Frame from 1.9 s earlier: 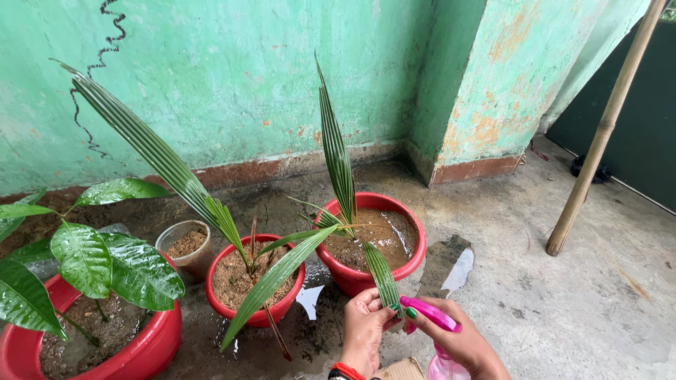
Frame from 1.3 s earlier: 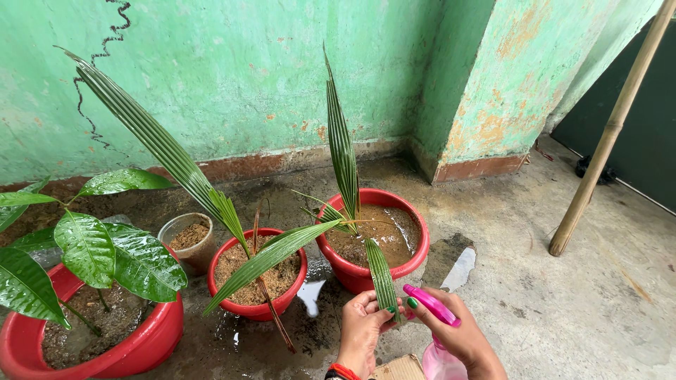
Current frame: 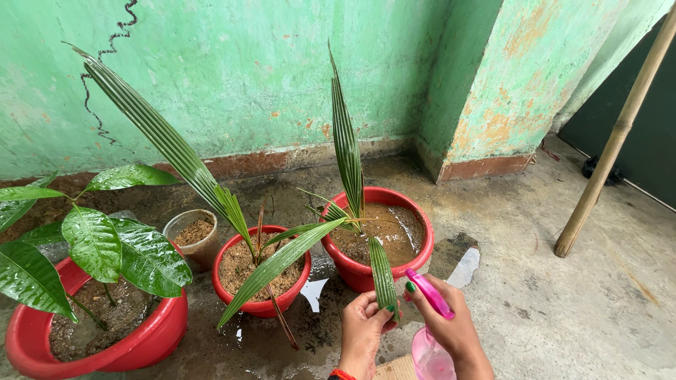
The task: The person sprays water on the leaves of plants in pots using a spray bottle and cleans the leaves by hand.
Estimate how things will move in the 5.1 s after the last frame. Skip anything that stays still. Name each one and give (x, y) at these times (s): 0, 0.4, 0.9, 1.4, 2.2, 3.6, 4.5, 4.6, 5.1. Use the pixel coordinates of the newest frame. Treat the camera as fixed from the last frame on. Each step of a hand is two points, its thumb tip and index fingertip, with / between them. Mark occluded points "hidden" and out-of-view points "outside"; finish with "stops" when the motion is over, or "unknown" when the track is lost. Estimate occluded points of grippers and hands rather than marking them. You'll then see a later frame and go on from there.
pink spray bottle: (431, 329) (428, 324) (424, 323) (440, 307) (378, 283) (376, 255) (375, 217) (373, 214) (370, 204)
left hand: (390, 306)/(392, 294) (388, 304)/(390, 291) (387, 296)/(387, 288) (360, 292)/(347, 282) (333, 278)/(319, 260) (262, 283)/(274, 271) (259, 283)/(271, 276) (259, 283)/(273, 275) (253, 284)/(268, 276)
right hand: (410, 289)/(408, 289) (411, 286)/(408, 276) (406, 287)/(407, 276) (431, 281)/(422, 275) (373, 236)/(367, 251) (368, 180)/(363, 201) (363, 137)/(359, 157) (360, 132)/(357, 152) (361, 118)/(357, 142)

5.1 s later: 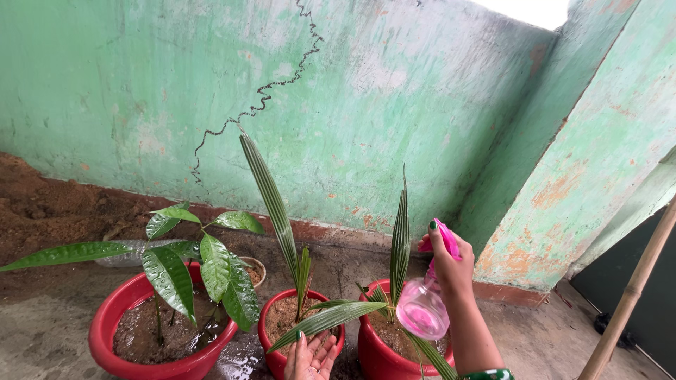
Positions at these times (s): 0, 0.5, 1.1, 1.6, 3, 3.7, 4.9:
pink spray bottle: (427, 289) (403, 360) (392, 368) (365, 379) outside outside (267, 373)
left hand: (299, 332)/(308, 330) (281, 335)/(293, 332) (289, 335)/(296, 333) (298, 350)/(293, 336) (248, 332)/(238, 323) (240, 344)/(243, 336) (239, 346)/(240, 329)
right hand: (434, 226)/(425, 240) (402, 316)/(393, 326) (383, 331)/(377, 338) (351, 345)/(349, 344) outside outside (258, 355)/(274, 338)

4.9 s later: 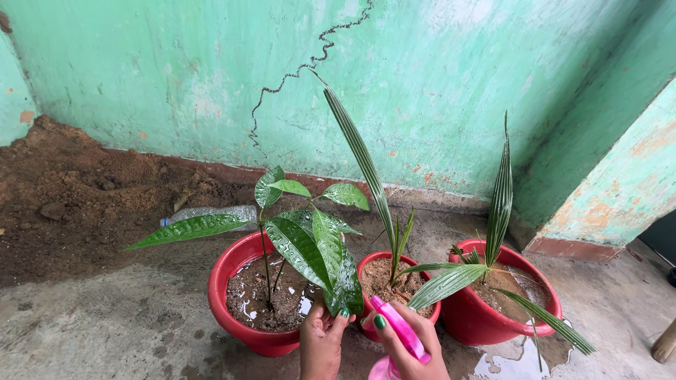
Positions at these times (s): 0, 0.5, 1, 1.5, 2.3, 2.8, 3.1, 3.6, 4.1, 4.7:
pink spray bottle: (395, 340) (391, 327) (405, 342) (370, 341) (347, 319) (344, 310) (358, 313) (358, 317) (353, 321) (321, 341)
left hand: (347, 310)/(344, 293) (353, 307)/(345, 293) (331, 290)/(333, 280) (314, 293)/(316, 290) (305, 298)/(300, 275) (308, 292)/(305, 275) (307, 287)/(292, 267) (274, 272)/(240, 252) (210, 266)/(184, 238) (187, 277)/(162, 267)
right hand: (384, 323)/(393, 305) (380, 300)/(389, 279) (392, 335)/(398, 311) (346, 338)/(347, 337) (328, 309)/(330, 301) (328, 292)/(327, 285) (336, 306)/(333, 298) (342, 315)/(342, 291) (340, 318)/(339, 315) (298, 328)/(300, 330)

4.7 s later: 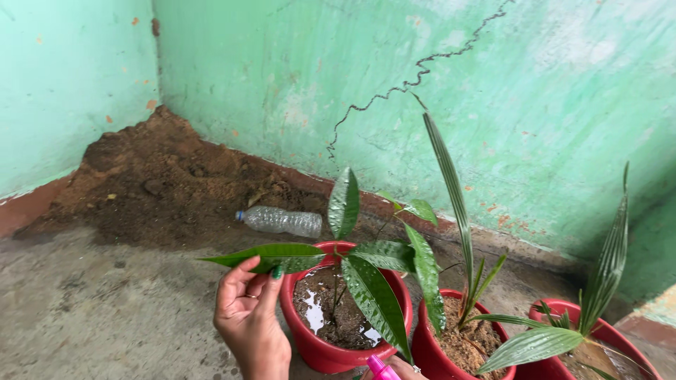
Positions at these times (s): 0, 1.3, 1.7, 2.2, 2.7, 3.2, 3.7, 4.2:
pink spray bottle: (382, 370) (379, 345) (389, 340) (423, 354) (445, 362) (428, 365) (429, 361) (424, 362)
left hand: (277, 274)/(257, 258) (301, 289)/(286, 267) (300, 288)/(279, 267) (285, 285)/(218, 272) (336, 291)/(335, 284) (388, 306)/(391, 304) (386, 306)/(390, 306) (383, 305)/(385, 302)
right hand: (362, 350)/(360, 352) (361, 325)/(357, 315) (374, 312)/(367, 319) (410, 344)/(398, 339) (420, 346)/(409, 341) (415, 344)/(404, 337) (413, 347)/(403, 340) (410, 356)/(404, 352)

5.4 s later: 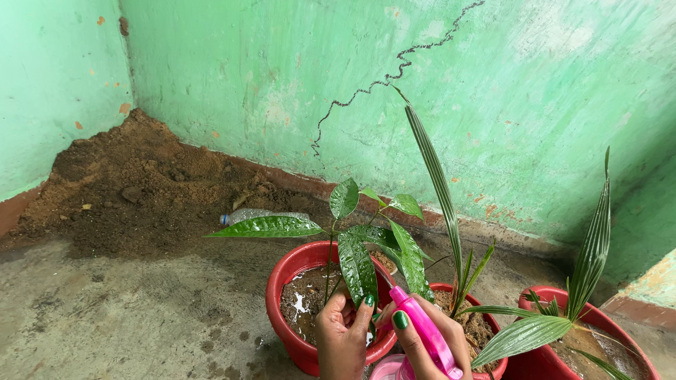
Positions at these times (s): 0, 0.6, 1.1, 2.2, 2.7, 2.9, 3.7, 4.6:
pink spray bottle: (414, 340) (416, 337) (418, 359) (420, 347) (424, 358) (434, 359) (462, 359) (465, 362)
left hand: (369, 299)/(370, 286) (370, 299)/(371, 289) (370, 298)/(373, 287) (367, 299)/(370, 288) (369, 298)/(371, 286) (378, 301)/(375, 294) (422, 323)/(405, 295) (422, 328)/(413, 291)
right hand: (399, 317)/(389, 311) (400, 315)/(387, 310) (403, 354)/(396, 354) (401, 331)/(390, 326) (406, 356)/(397, 352) (419, 352)/(412, 342) (450, 355)/(441, 339) (453, 356)/(443, 342)

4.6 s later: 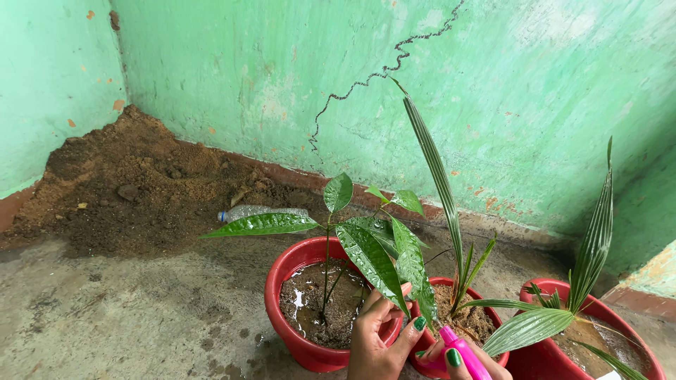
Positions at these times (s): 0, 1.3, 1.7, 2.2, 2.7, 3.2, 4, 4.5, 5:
pink spray bottle: (464, 356) (459, 345) (473, 353) (489, 371) (480, 379) (470, 366) (466, 364) (466, 367) (459, 372)
left hand: (419, 323)/(411, 286) (406, 324)/(390, 308) (405, 326)/(394, 299) (431, 337)/(417, 322) (425, 339)/(420, 305) (408, 329)/(407, 306) (411, 327)/(408, 307) (402, 320)/(394, 291) (385, 303)/(385, 297)
right hand: (452, 350)/(442, 336) (450, 322)/(445, 302) (458, 341)/(467, 316) (471, 355)/(463, 357) (460, 363)/(452, 369) (455, 344)/(454, 326) (451, 347)/(450, 326) (454, 355)/(458, 332) (443, 364)/(455, 343)

